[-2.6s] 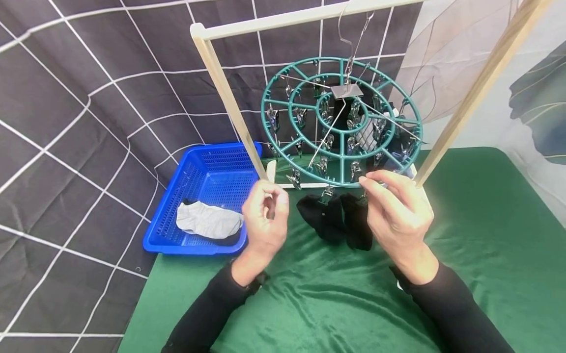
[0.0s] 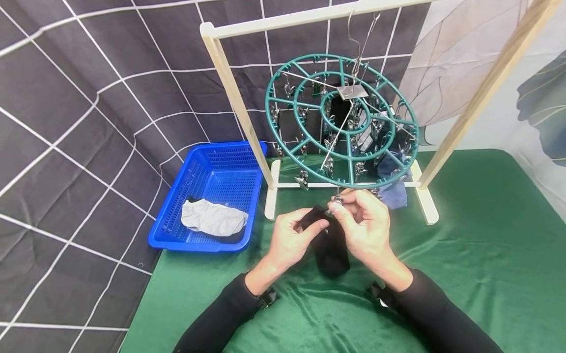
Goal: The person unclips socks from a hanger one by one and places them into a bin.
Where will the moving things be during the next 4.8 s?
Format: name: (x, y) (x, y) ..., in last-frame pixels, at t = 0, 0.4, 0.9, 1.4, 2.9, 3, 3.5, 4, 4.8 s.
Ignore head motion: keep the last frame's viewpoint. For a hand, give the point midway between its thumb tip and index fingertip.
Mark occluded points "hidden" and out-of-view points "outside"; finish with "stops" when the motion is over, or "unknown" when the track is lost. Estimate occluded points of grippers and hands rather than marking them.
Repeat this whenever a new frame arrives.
black sock: (328, 242) (281, 212) (212, 205) (218, 210) stops
black sock: (347, 217) (347, 217) (347, 217) (347, 217) (347, 217) (347, 217) (347, 217) (347, 217) (340, 233)
left hand: (330, 221) (267, 192) (192, 190) (206, 180) (305, 163) (303, 162) (296, 159) (280, 183) (339, 211)
right hand: (338, 205) (340, 206) (339, 207) (339, 208) (346, 205) (351, 204) (383, 176) (383, 179) (377, 180)

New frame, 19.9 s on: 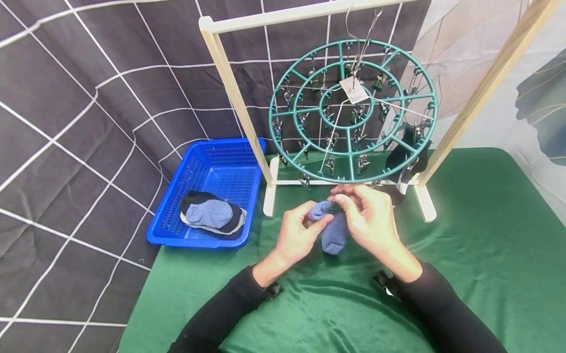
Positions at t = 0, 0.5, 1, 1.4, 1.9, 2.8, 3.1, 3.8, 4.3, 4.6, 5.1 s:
blue sock: (332, 228) (238, 191) (207, 209) (219, 219) stops
black sock: (393, 194) (393, 194) (393, 194) (393, 194) (393, 194) (393, 194) (393, 194) (393, 194) (393, 194) (393, 194) (348, 215)
left hand: (333, 216) (238, 182) (197, 206) (197, 197) (314, 183) (332, 178) (324, 173) (308, 166) (310, 173) (328, 214) (343, 204)
right hand: (338, 194) (341, 193) (341, 195) (342, 196) (341, 196) (338, 196) (340, 194) (399, 163) (400, 162) (399, 163) (395, 166)

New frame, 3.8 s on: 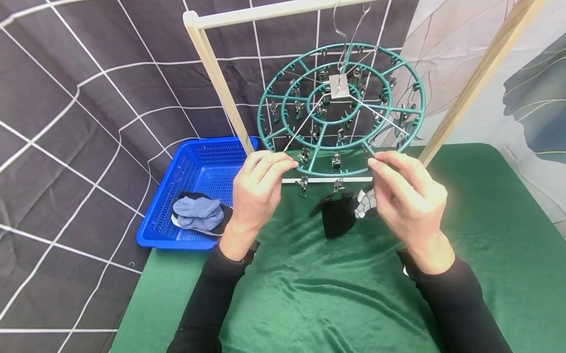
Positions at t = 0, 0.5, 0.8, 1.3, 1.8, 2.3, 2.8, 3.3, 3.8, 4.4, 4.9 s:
black sock: (337, 215) (337, 215) (337, 215) (335, 214) (325, 225) (327, 224) (328, 228) (328, 225) (298, 223) (205, 209) (216, 220)
left hand: (291, 162) (292, 169) (310, 211) (331, 203) (329, 205) (329, 205) (331, 208) (334, 211) (292, 203) (186, 189) (187, 178)
right hand: (379, 164) (382, 163) (381, 164) (376, 167) (372, 169) (356, 182) (333, 187) (337, 192) stops

